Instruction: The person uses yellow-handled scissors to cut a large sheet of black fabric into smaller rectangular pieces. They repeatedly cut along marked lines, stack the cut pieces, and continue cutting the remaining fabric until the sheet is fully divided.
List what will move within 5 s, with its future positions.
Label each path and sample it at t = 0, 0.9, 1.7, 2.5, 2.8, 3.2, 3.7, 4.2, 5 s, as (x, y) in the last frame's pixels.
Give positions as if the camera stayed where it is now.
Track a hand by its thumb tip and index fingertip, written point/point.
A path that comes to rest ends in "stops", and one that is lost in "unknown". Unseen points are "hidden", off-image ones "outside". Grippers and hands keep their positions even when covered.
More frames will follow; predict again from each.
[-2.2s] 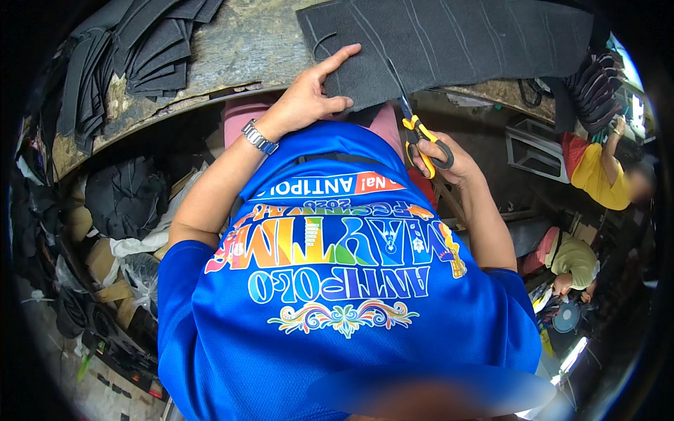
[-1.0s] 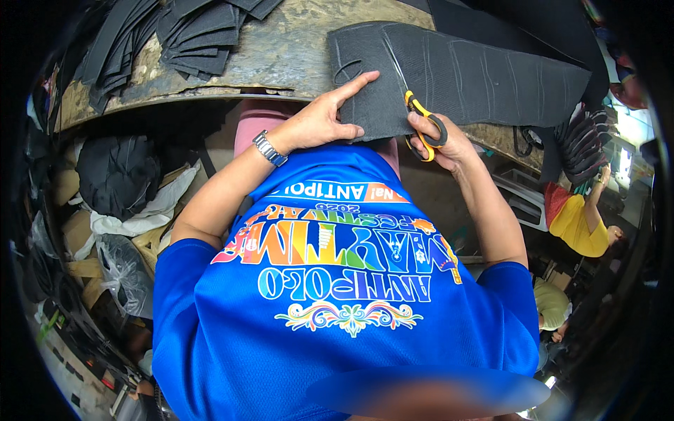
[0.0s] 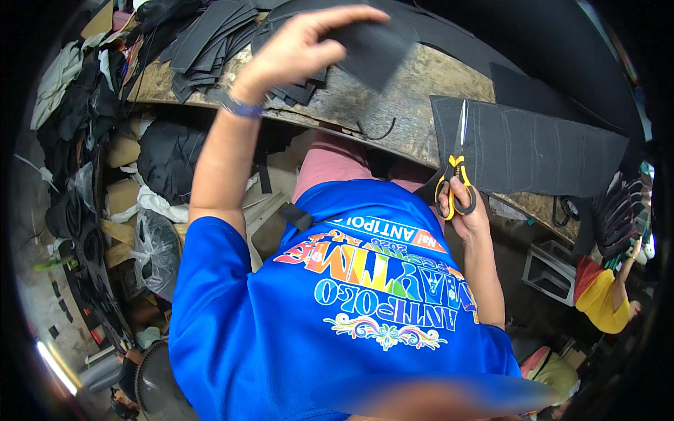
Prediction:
yellow-handled scissors: (457, 163) (468, 202) (465, 200) (464, 187) (465, 176) (458, 173) (440, 165) (438, 163) (423, 135)
large marked black fabric sheet: (530, 149) (532, 156) (519, 152) (514, 152) (511, 147) (504, 142) (490, 136) (485, 125) (474, 122)
small black fabric piece: (369, 47) (304, 32) (304, 32) (304, 32) (304, 32) (304, 32) (304, 32) hidden hidden
left hand: (341, 53)/(375, 25) (462, 157)/(462, 123) (444, 150)/(454, 121) (434, 167)/(443, 114) (433, 166)/(438, 111) (425, 160)/(426, 105) (407, 152)/(403, 102) (403, 151)/(398, 99) (393, 154)/(389, 98)
right hand: (454, 175)/(445, 191) (462, 215)/(454, 225) (460, 214)/(451, 223) (461, 198)/(453, 221) (462, 187)/(457, 207) (465, 180)/(451, 207) (452, 174)/(442, 198) (449, 172)/(439, 196) (416, 144)/(415, 161)

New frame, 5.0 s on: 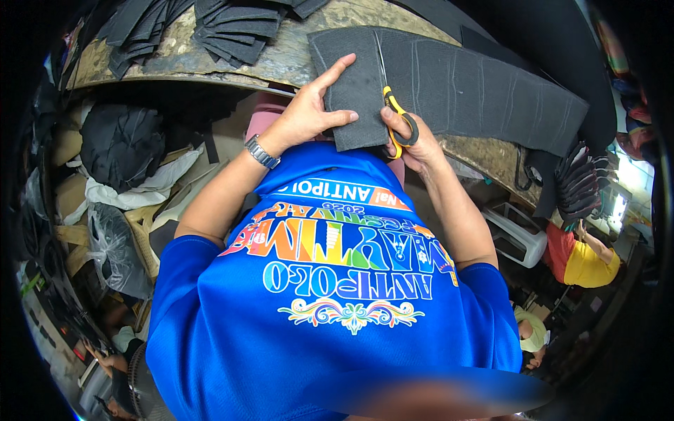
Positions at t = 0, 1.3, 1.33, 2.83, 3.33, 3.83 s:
yellow-handled scissors: (389, 97) (423, 192) (422, 194) (421, 153) (424, 158) (424, 123)
large marked black fabric sheet: (455, 89) (475, 100) (475, 100) (469, 103) (471, 103) (471, 97)
left hand: (355, 117)/(353, 56) (381, 148)/(393, 124) (383, 144)/(393, 124) (382, 138)/(394, 80) (382, 122)/(387, 86) (381, 123)/(385, 67)
right hand: (382, 107)/(378, 124) (425, 212)/(417, 212) (425, 213)/(416, 213) (420, 169)/(415, 182) (421, 151)/(416, 176) (418, 139)/(416, 147)

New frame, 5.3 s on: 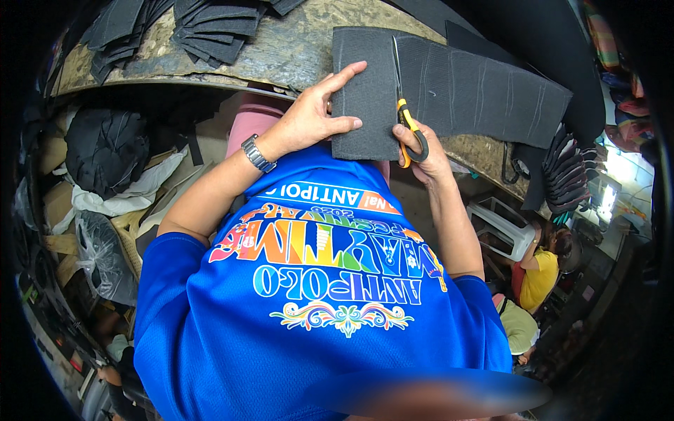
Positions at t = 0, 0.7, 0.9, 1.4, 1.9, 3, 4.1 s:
yellow-handled scissors: (402, 105) (407, 114) (409, 138) (408, 158) (400, 185) (406, 151) (400, 126)
large marked black fabric sheet: (463, 93) (472, 95) (472, 95) (478, 101) (467, 94) (459, 100) (449, 88)
small black fabric piece: (364, 95) (283, 5) outside outside stops
left hand: (358, 126)/(366, 66) (269, 1)/outside outside (388, 109)/(381, 69) (393, 93)/(396, 52) (383, 111)/(393, 64) (367, 116)/(370, 63)
right hand: (391, 125)/(387, 129) (404, 130)/(397, 144) (406, 158)/(400, 167) (401, 170)/(395, 187) (402, 204)/(394, 201) (409, 166)/(394, 183) (399, 141)/(386, 159)

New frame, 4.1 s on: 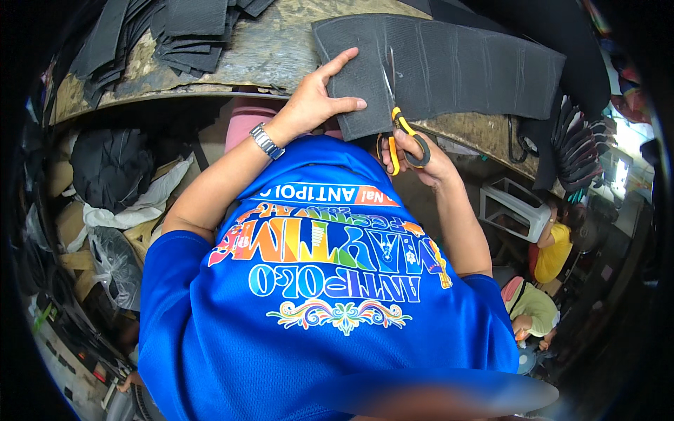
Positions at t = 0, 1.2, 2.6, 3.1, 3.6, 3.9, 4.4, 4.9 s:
yellow-handled scissors: (396, 114) (404, 81) (407, 168) (403, 149) (397, 141) (394, 136) (392, 115) (389, 92)
large marked black fabric sheet: (442, 69) (462, 66) (455, 73) (433, 78) (429, 82) (422, 77) (421, 76) (443, 72)
small black fabric piece: hidden (277, 25) (192, 12) stops
left hand: (361, 107)/(358, 52) (264, 45)/(277, 25) (382, 97)/(388, 80) (352, 108)/(366, 67) (348, 119)/(359, 62) (342, 118)/(350, 62) (342, 123)/(352, 66) (347, 131)/(357, 70)
right hand: (396, 129)/(386, 149) (397, 98)/(390, 113) (413, 189)/(397, 192) (407, 171)/(396, 175) (402, 159)/(393, 168) (395, 153)/(393, 166) (390, 131)/(393, 145) (385, 107)/(386, 123)

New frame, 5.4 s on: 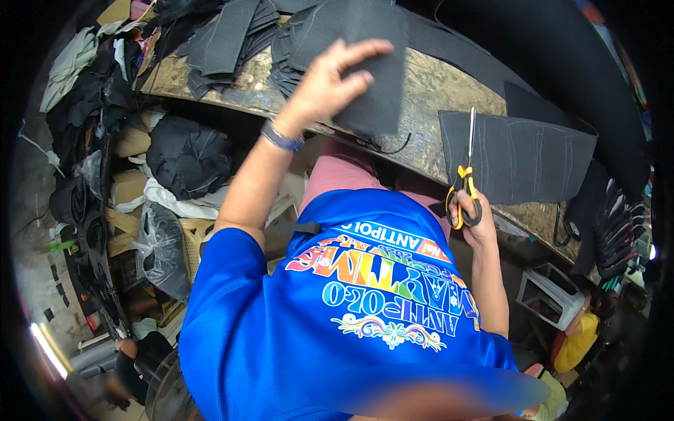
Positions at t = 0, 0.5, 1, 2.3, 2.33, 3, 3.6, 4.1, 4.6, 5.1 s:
yellow-handled scissors: (465, 172) (488, 207) (469, 199) (465, 206) (465, 206) (471, 191) (469, 173) (472, 153) (482, 162) (482, 181)
large marked black fabric sheet: (516, 158) (513, 160) (521, 157) (506, 154) (506, 154) (500, 152) (498, 149) (509, 149) (516, 152) (516, 152)
small black fabric piece: (374, 72) (326, 51) (326, 51) (326, 51) (326, 51) (326, 51) (326, 51) (326, 51) hidden hidden
small black fabric piece: hidden hidden hidden hidden hidden hidden hidden (443, 144) (331, 49) (330, 64)
left hand: (368, 82)/(387, 53) (436, 163)/(444, 127) (467, 176)/(455, 121) (458, 172)/(466, 125) (457, 172)/(466, 124) (448, 177)/(454, 127) (446, 181)/(450, 129) (445, 184)/(454, 136) (330, 65)/(338, 28) (347, 59)/(349, 28)
right hand: (457, 189)/(455, 198) (477, 215)/(471, 224) (464, 206)/(454, 223) (464, 225)/(450, 228) (463, 224)/(450, 230) (471, 201)/(461, 219) (466, 183)/(461, 200) (471, 158)/(460, 174) (478, 174)/(470, 190) (476, 192)/(468, 206)

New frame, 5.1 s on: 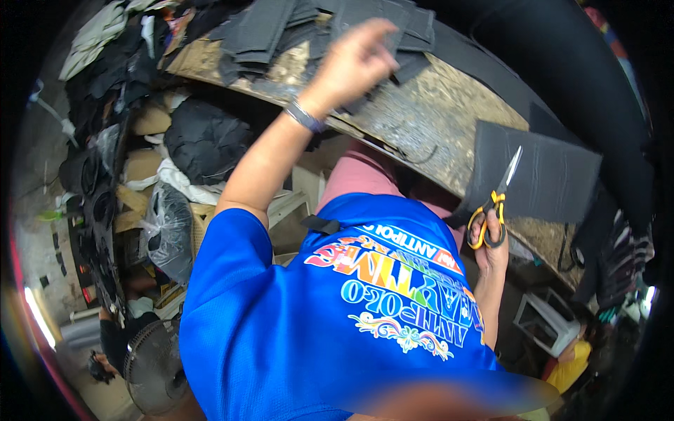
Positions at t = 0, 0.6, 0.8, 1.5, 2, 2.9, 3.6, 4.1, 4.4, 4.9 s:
yellow-handled scissors: (498, 198) (489, 209) (489, 216) (478, 222) (479, 216) (483, 189) (482, 176) (485, 161) (492, 177) (506, 218)
large marked black fabric sheet: (534, 174) (534, 169) (532, 167) (519, 167) (516, 174) (508, 162) (505, 157) (526, 160) stops
small black fabric piece: hidden hidden hidden hidden hidden hidden hidden (454, 153) (396, 59) (372, 36)
left hand: (381, 64)/(387, 33) (488, 196)/(490, 153) (483, 175)/(494, 156) (463, 177)/(478, 143) (462, 190)/(478, 148) (455, 182)/(465, 144) (458, 176)/(463, 130) (455, 174)/(465, 131) (408, 56)/(423, 33) (472, 189)/(476, 146)
right hand: (491, 208)/(482, 221) (485, 212)/(475, 220) (487, 228)/(470, 235) (477, 239)/(463, 240) (476, 229)/(466, 241) (478, 201)/(477, 216) (476, 189)/(472, 197) (479, 175)/(476, 188) (486, 187)/(475, 201) (502, 220)/(492, 230)

